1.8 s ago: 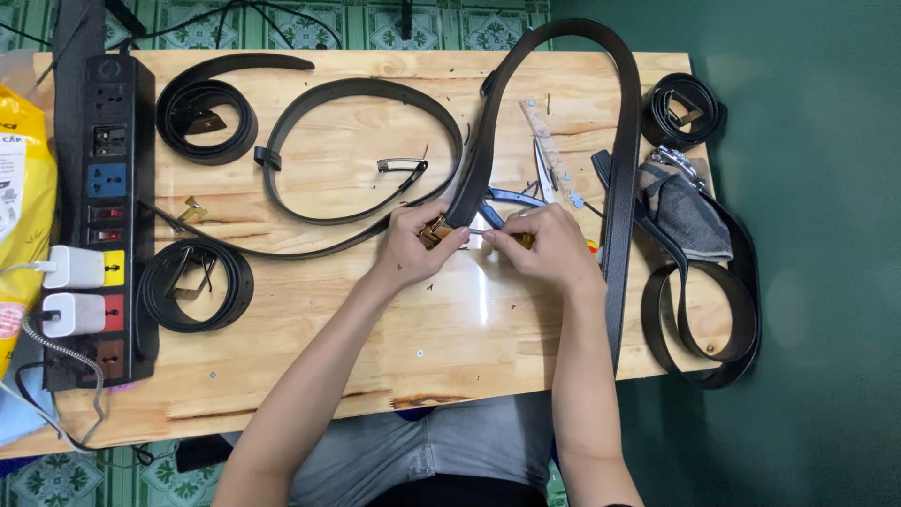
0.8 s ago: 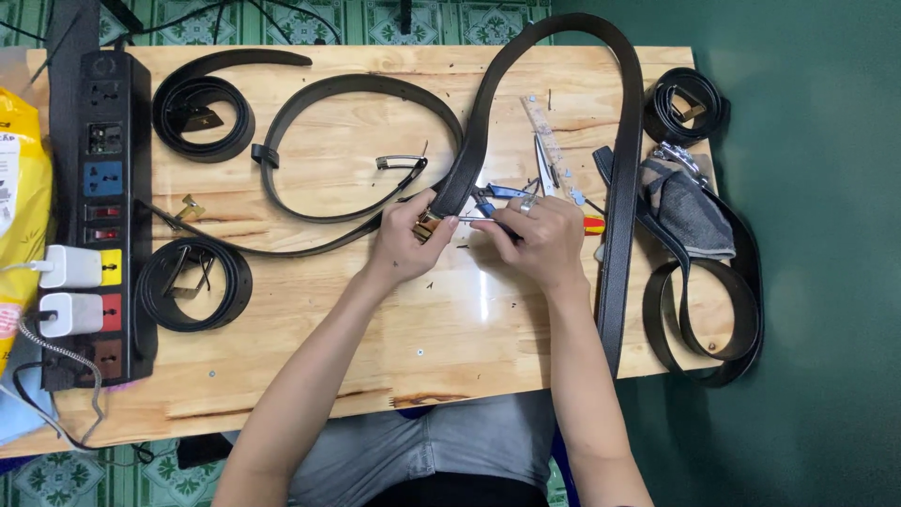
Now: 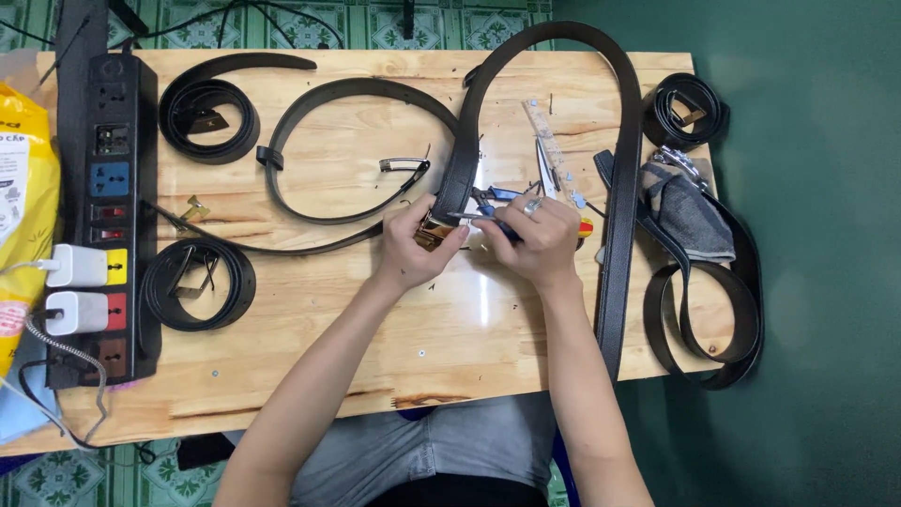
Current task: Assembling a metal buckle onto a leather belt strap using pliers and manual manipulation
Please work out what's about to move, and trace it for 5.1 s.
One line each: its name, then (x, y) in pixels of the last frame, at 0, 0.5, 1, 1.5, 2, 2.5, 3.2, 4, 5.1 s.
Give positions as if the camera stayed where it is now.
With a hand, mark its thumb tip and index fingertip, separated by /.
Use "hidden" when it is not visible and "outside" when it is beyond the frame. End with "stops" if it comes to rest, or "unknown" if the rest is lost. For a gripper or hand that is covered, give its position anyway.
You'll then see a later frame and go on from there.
black leather belt with gold buckle: (462, 165) (469, 169) (470, 170) (483, 173) (473, 171) (472, 170) (469, 171) (456, 162) (464, 162)
small screwdriver with black and yellow handle: (494, 223) (499, 232) (500, 233) (506, 237) (504, 229) (504, 228) (501, 229) (493, 217) (495, 231)
left hand: (465, 227)/(447, 227) (461, 231)/(444, 233) (470, 238)/(443, 233) (472, 235)/(448, 239) (467, 230)/(439, 234) (466, 234)/(436, 236) (466, 227)/(431, 236) (453, 215)/(441, 221) (458, 218)/(437, 227)
right hand: (477, 216)/(497, 222) (482, 229)/(500, 235) (488, 237)/(506, 244) (485, 237)/(502, 241) (481, 226)/(503, 232) (479, 224)/(502, 230) (478, 222)/(501, 228) (477, 212)/(496, 220) (470, 225)/(488, 236)

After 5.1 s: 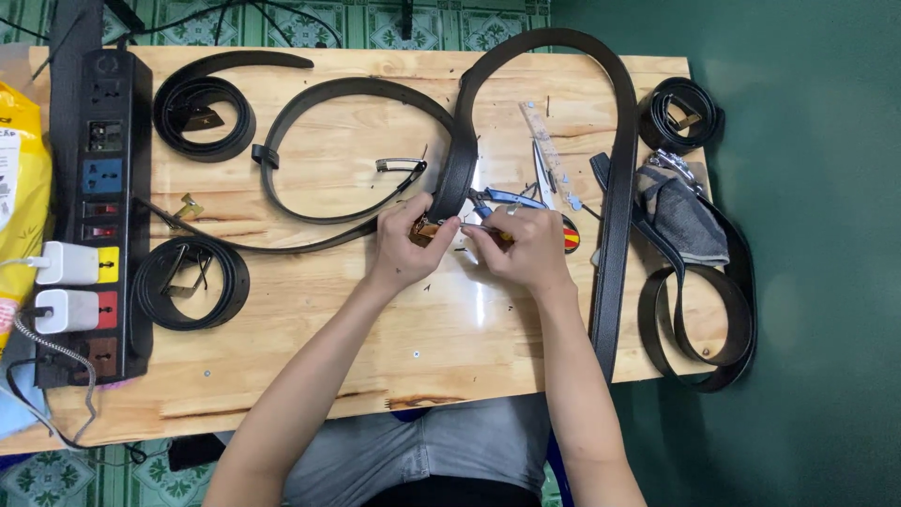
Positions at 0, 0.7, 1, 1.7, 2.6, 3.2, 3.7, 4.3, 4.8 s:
black leather belt with gold buckle: (460, 163) (445, 161) (444, 162) (441, 163) (422, 156) (439, 161) stops
small screwdriver with black and yellow handle: (491, 232) (486, 228) (488, 222) (481, 231) (469, 227) (474, 226) (477, 228) stops

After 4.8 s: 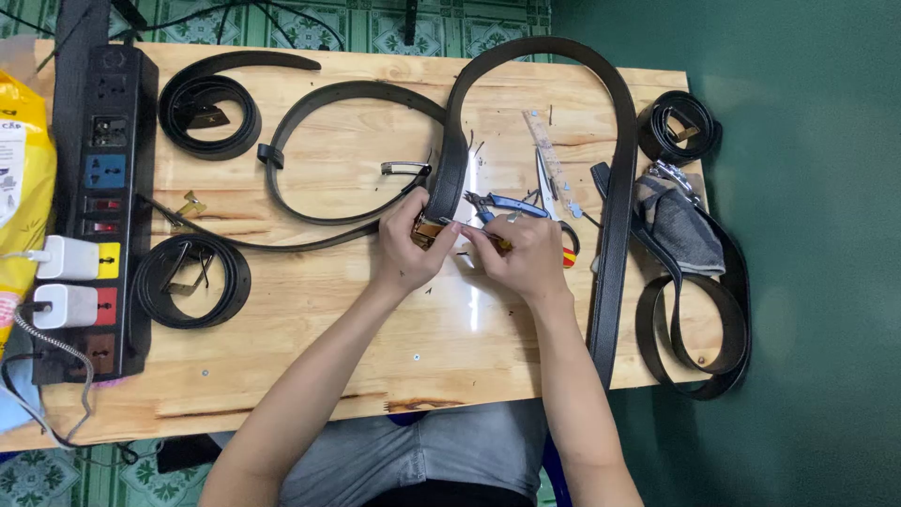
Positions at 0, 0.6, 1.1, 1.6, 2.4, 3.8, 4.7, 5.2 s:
black leather belt with gold buckle: (452, 166) (457, 169) (459, 170) (449, 165) (451, 166) (453, 168) (469, 168) (476, 164)

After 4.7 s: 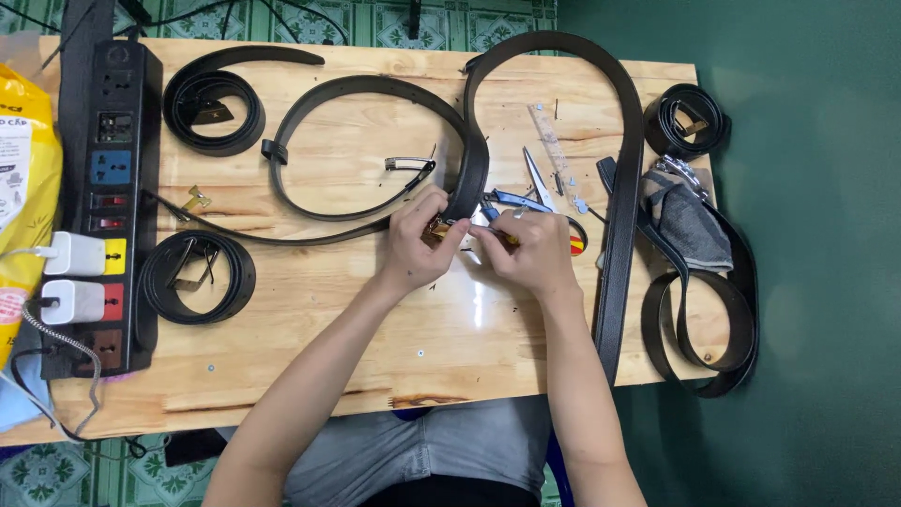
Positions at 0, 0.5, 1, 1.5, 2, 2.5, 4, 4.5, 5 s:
black leather belt with gold buckle: (474, 163) (482, 159) (463, 154) (436, 150) (463, 162) (461, 166) (460, 169) (468, 171) (467, 166)
left hand: (468, 217)/(442, 223) (466, 214)/(442, 219) (458, 218)/(440, 209) (453, 214)/(430, 209) (474, 221)/(452, 218) (470, 217)/(449, 222) (469, 220)/(441, 225) stops
right hand: (475, 229)/(495, 239) (471, 221)/(493, 229) (472, 223)/(486, 224) (472, 215)/(486, 222) (488, 208)/(496, 216) (494, 207)/(514, 243) (512, 203)/(516, 244) (504, 206)/(515, 250) (504, 206)/(516, 245)

